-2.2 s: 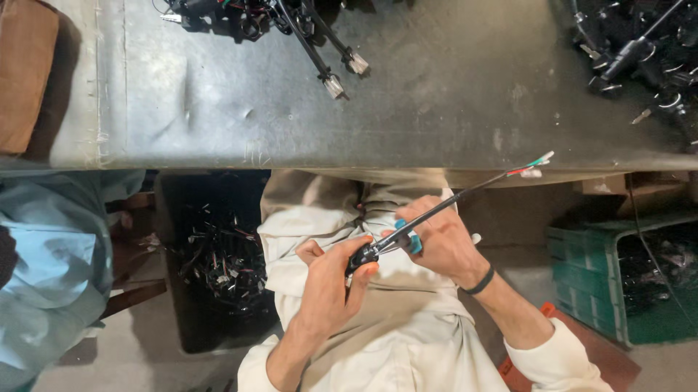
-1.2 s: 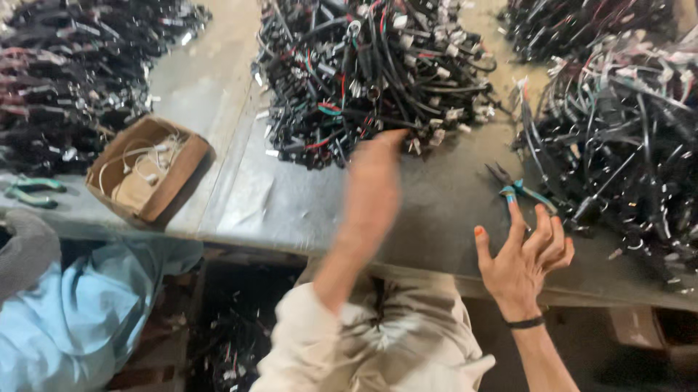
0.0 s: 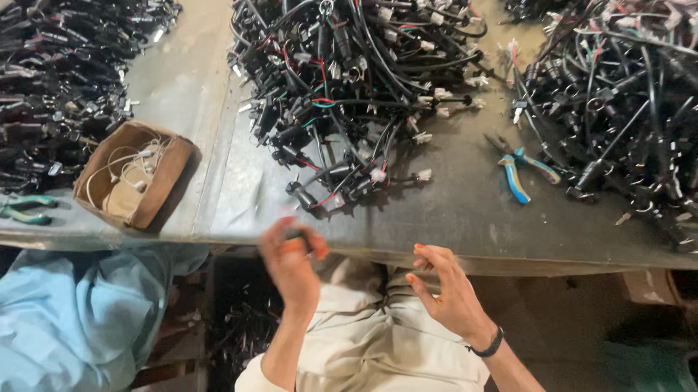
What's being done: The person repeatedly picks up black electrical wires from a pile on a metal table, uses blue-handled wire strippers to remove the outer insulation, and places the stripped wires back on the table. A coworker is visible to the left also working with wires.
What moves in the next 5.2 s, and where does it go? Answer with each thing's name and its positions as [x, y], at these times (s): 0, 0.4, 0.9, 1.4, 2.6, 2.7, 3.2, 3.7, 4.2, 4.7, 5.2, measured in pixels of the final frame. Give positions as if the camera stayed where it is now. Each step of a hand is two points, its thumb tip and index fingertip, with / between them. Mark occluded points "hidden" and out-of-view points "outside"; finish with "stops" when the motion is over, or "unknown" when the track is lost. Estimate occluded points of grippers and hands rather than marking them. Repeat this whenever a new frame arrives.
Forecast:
black wire harness with key switch: [303, 229] [300, 198] [265, 248] [322, 273] [281, 255] [280, 256] [308, 271] [421, 284] [400, 291] [349, 332] [345, 341]
left hand: [301, 231]/[303, 215] [288, 248]/[290, 234] [277, 347]/[275, 321] [313, 324]/[317, 313] [312, 239]/[292, 270] [308, 236]/[287, 266] [276, 247]/[298, 227] [341, 299]/[319, 269] [337, 317]/[344, 313] [346, 327]/[338, 307] [294, 340]/[295, 318]
right hand: [411, 279]/[420, 247] [396, 284]/[398, 258] [308, 177]/[288, 161] [356, 274]/[326, 260] [339, 355]/[357, 364] [333, 357]/[351, 362] [362, 322]/[384, 321] [372, 302]/[381, 285] [373, 301]/[376, 290] [367, 331]/[347, 328] [331, 341]/[309, 330]

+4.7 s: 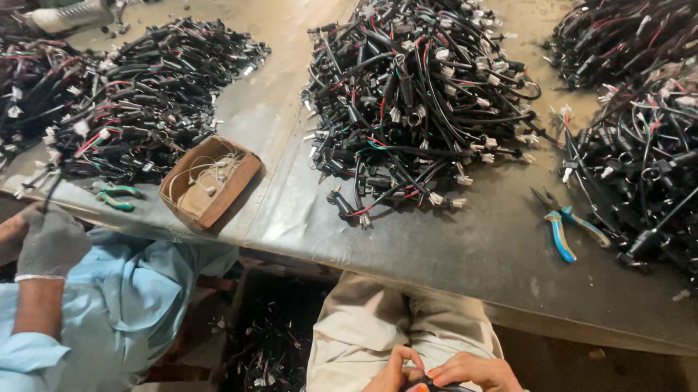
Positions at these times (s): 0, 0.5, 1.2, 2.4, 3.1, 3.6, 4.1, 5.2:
blue and yellow handled pliers: [558, 218] [558, 218] [558, 218] [440, 379] [425, 366] [415, 369] [429, 386] [526, 253]
black wire harness with key switch: [436, 385] outside [484, 320] [424, 275] [436, 317] [428, 302] [457, 350] hidden
left hand: [427, 380]/[417, 361] [423, 386]/[416, 367] [421, 335]/[438, 323] [385, 324]/[380, 308] [389, 351]/[384, 333] [384, 350]/[379, 329] outside/[388, 370] [358, 263]/[343, 248]
right hand: [463, 388]/[445, 382] [443, 391]/[429, 379] [434, 351]/[431, 346] [439, 390]/[441, 350] [412, 362]/[414, 343] [411, 368]/[411, 349] [409, 374]/[415, 357] [485, 307]/[514, 287]

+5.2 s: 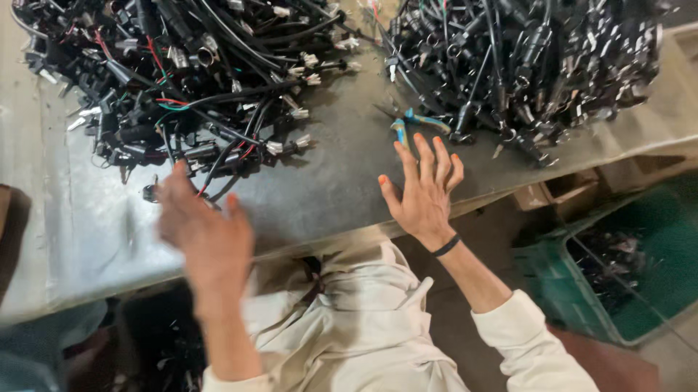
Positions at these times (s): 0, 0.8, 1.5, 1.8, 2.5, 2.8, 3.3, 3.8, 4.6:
blue and yellow handled pliers: [406, 122] [406, 122] [406, 122] [406, 122] [406, 122] [406, 122] [406, 122] [406, 122] [391, 199]
black wire harness with key switch: [218, 163] [323, 248] [263, 273] [296, 267] [371, 255] [396, 272] [396, 327] [404, 246] [302, 203]
left hand: [239, 197]/[209, 188] [255, 298]/[248, 273] [302, 299]/[308, 280] [230, 270]/[230, 238] [310, 310]/[310, 296] [307, 321]/[304, 313] [320, 323]/[309, 309] [336, 298]/[352, 278] [285, 284]/[266, 265]
right hand: [385, 179]/[402, 145] [379, 224]/[369, 219] [318, 310]/[338, 310] [369, 300]/[388, 286] [325, 290]/[317, 281] [321, 308]/[309, 294] [336, 318]/[316, 313] [354, 282]/[347, 283] [390, 221]/[395, 208]

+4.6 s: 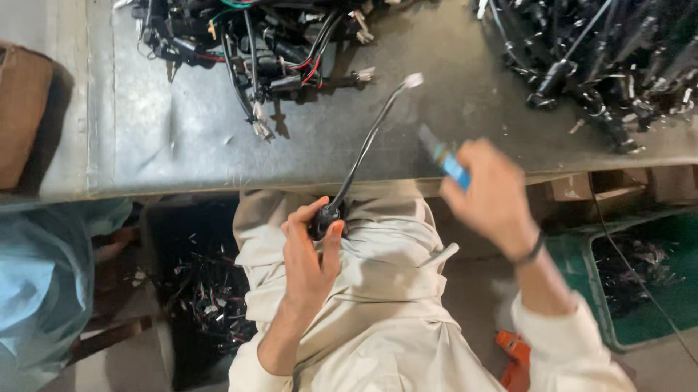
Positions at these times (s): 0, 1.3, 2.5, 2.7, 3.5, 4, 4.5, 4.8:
blue and yellow handled pliers: [449, 163] [374, 234] [441, 119] [471, 72] [466, 48] stops
black wire harness with key switch: [363, 149] [381, 164] hidden hidden hidden hidden hidden hidden
black wire harness with key switch: hidden hidden hidden hidden [409, 222] [407, 207] [299, 211] [307, 204]
left hand: [340, 225]/[324, 203] [343, 230]/[328, 210] [490, 131]/[497, 86] [390, 69]/[398, 27] [388, 275]/[392, 264] [345, 257]/[345, 243] [331, 197]/[331, 213] [331, 226]/[340, 217]
right hand: [448, 186]/[456, 173] [369, 243]/[371, 224] [442, 149]/[460, 132] [440, 121]/[472, 89] [440, 169]/[438, 148] [478, 184]/[465, 165] [369, 278]/[363, 273] [367, 255]/[382, 254]

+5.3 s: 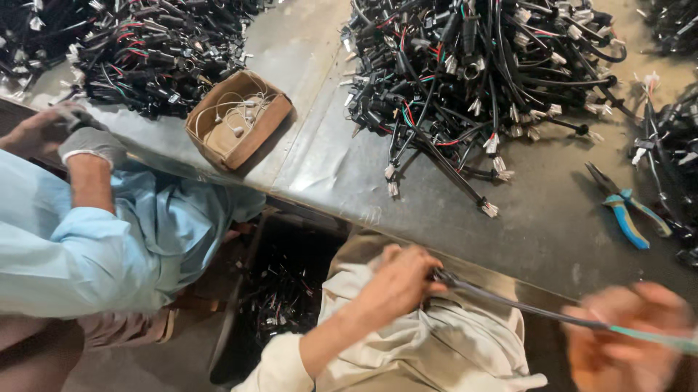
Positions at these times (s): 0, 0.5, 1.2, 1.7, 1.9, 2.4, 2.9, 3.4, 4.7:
blue and yellow handled pliers: [618, 200] [618, 200] [618, 200] [618, 200] [618, 200] [618, 200] [618, 200] [612, 213] [452, 313]
black wire harness with key switch: [523, 308] [530, 299] [524, 340] [482, 339] [508, 328] [513, 317] [503, 322] [507, 258] [500, 277]
left hand: [444, 292]/[438, 264] [451, 325]/[463, 317] [437, 330]/[431, 312] [433, 331]/[427, 309] [444, 335]/[438, 316] [463, 348]/[483, 344] [446, 326]/[467, 295] [429, 310]/[423, 287] [422, 317]/[423, 303]
right hand: [561, 333]/[594, 300] [483, 310]/[482, 305] [454, 335]/[450, 316] [453, 335]/[449, 322] [462, 335]/[457, 323] [474, 349]/[468, 336] [473, 318]/[470, 309] [608, 237]/[633, 237] [448, 318]/[451, 294]

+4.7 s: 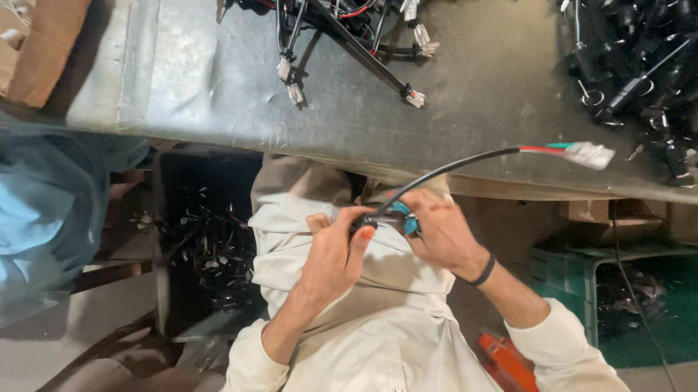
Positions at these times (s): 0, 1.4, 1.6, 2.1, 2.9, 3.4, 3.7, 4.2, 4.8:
blue and yellow handled pliers: [401, 218] [403, 226] [396, 227] [526, 113] [558, 85] stops
black wire harness with key switch: [447, 168] [444, 186] [408, 158] hidden hidden hidden hidden hidden hidden
black wire harness with key switch: [354, 44] [354, 44] [354, 44] [354, 44] [434, 124] [396, 163] [394, 162] [398, 192] [390, 218]
left hand: [371, 231]/[369, 216] [375, 243]/[371, 226] [368, 224]/[355, 205] [658, 126]/[688, 4] [414, 136]/[419, 130] [324, 115]/[351, 86] [330, 133]/[331, 101] [335, 173]/[340, 126] [332, 151]/[353, 134]
right hand: [397, 223]/[397, 198] [405, 233]/[397, 219] [396, 236]/[397, 216] [504, 137]/[548, 100] [456, 166]/[471, 153] [452, 220]/[451, 196] [463, 211]/[471, 202] [473, 244]/[470, 243] [441, 301]/[451, 291]

